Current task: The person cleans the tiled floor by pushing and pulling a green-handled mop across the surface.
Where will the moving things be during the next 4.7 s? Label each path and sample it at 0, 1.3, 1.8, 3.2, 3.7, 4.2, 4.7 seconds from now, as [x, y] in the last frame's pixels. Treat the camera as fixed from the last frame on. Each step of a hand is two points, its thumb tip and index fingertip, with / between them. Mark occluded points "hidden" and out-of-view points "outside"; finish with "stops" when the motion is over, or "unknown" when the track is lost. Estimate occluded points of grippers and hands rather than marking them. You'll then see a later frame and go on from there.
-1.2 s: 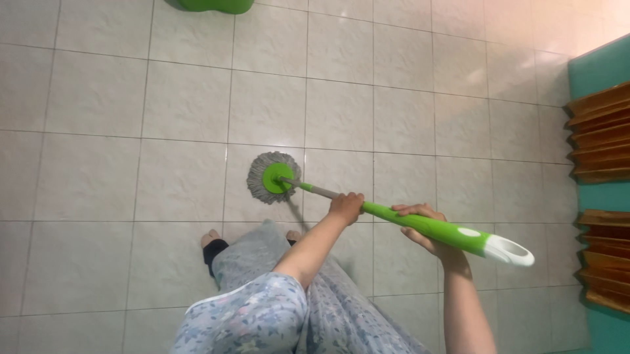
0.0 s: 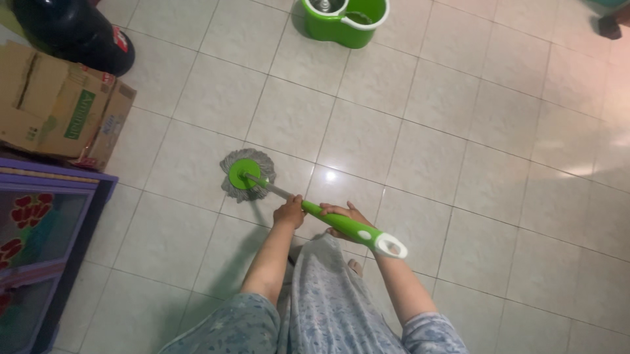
green-handled spin mop: [305, 206] [485, 285] [413, 247] [396, 239] [456, 266] [354, 215] [230, 183]
left hand: [306, 212]/[300, 198] [467, 283]/[467, 273] [400, 246]/[401, 239] [391, 241]/[386, 232] [440, 266]/[440, 257] [349, 220]/[348, 211] [237, 190]/[236, 179]
right hand: [331, 233]/[324, 214] [536, 329]/[534, 311] [450, 282]/[448, 263] [427, 265]/[428, 250] [494, 296]/[491, 283] [379, 237]/[375, 224] [239, 201]/[235, 184]

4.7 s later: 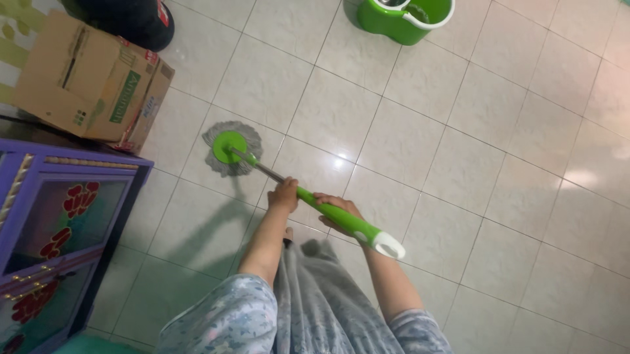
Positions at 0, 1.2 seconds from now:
green-handled spin mop: [301, 194] [266, 198]
left hand: [299, 196]/[297, 184] [268, 200]/[269, 187]
right hand: [323, 220]/[321, 203] [277, 225]/[274, 207]

